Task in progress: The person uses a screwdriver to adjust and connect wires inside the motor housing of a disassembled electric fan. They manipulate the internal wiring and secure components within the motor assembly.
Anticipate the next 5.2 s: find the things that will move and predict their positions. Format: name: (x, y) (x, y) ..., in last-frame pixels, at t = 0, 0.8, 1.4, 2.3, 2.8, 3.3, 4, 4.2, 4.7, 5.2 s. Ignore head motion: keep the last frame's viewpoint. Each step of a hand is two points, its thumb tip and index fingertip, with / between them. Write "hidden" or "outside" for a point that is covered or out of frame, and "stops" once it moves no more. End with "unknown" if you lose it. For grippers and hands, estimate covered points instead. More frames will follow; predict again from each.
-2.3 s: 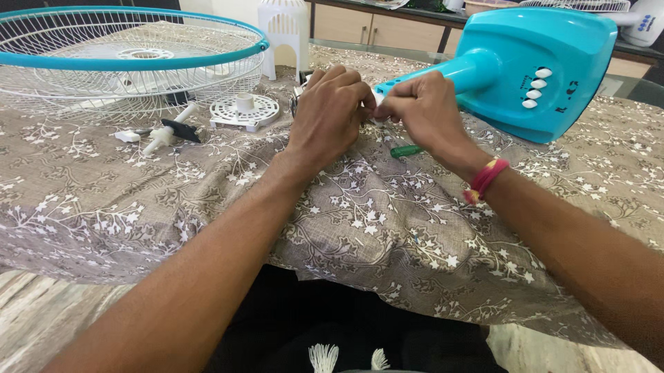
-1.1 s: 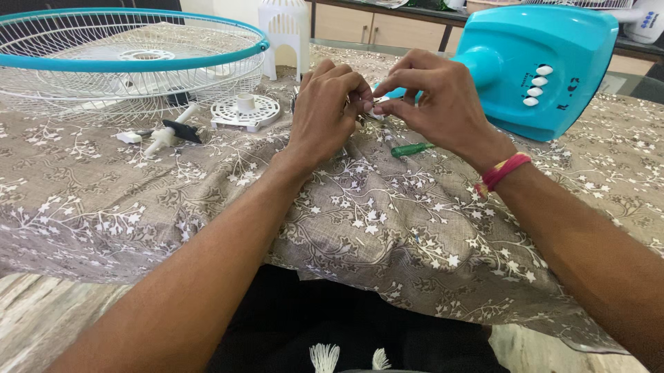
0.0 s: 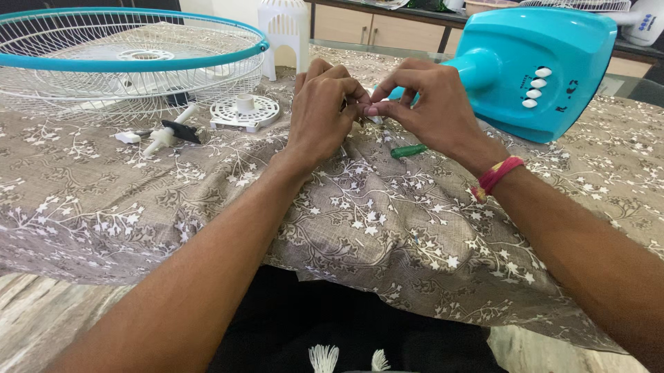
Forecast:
right hand: (371, 112)/(379, 100) (373, 112)/(371, 103) (382, 99)/(381, 107) (371, 112)/(383, 101) (381, 104)/(381, 113) (385, 99)/(381, 87) (378, 107)/(372, 98) (376, 106)/(379, 97) (375, 93)/(382, 95) (382, 73)/(385, 106)

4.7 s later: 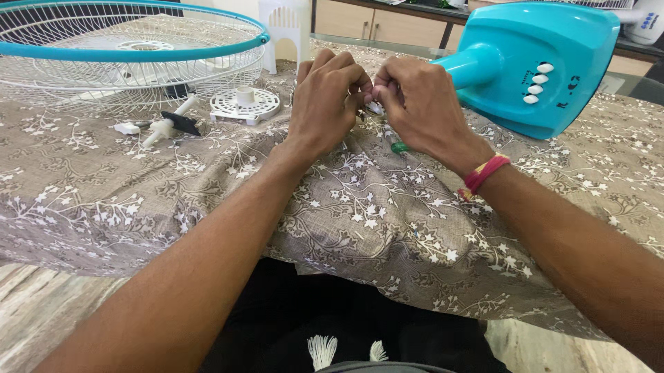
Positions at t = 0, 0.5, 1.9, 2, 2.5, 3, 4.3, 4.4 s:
thin fan motor wires: (370, 97) (374, 100) (364, 92) (363, 92) (357, 92) (362, 96) (367, 95) (367, 96)
left hand: (364, 96)/(362, 93) (358, 95)/(363, 97) (352, 74)/(347, 78) (349, 73)/(346, 77) (348, 77)/(356, 76) (361, 87)/(362, 85) (370, 95)/(362, 88) (369, 94)/(362, 88)
right hand: (378, 86)/(385, 88) (385, 66)/(387, 99) (393, 85)/(389, 82) (385, 90)/(385, 77) (361, 99)/(370, 83) (370, 100)/(375, 92) (373, 92)/(379, 87) (374, 92)/(379, 88)

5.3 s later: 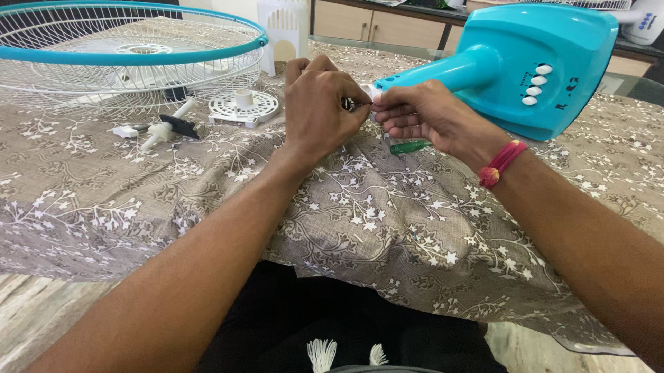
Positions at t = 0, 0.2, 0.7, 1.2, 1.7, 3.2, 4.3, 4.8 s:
right hand: (382, 97)/(379, 108) (378, 100)/(376, 109) (373, 102)/(377, 92) (381, 98)/(379, 111) (379, 97)/(376, 100) (376, 107)/(378, 98) (384, 96)/(384, 106) (379, 98)/(380, 100)

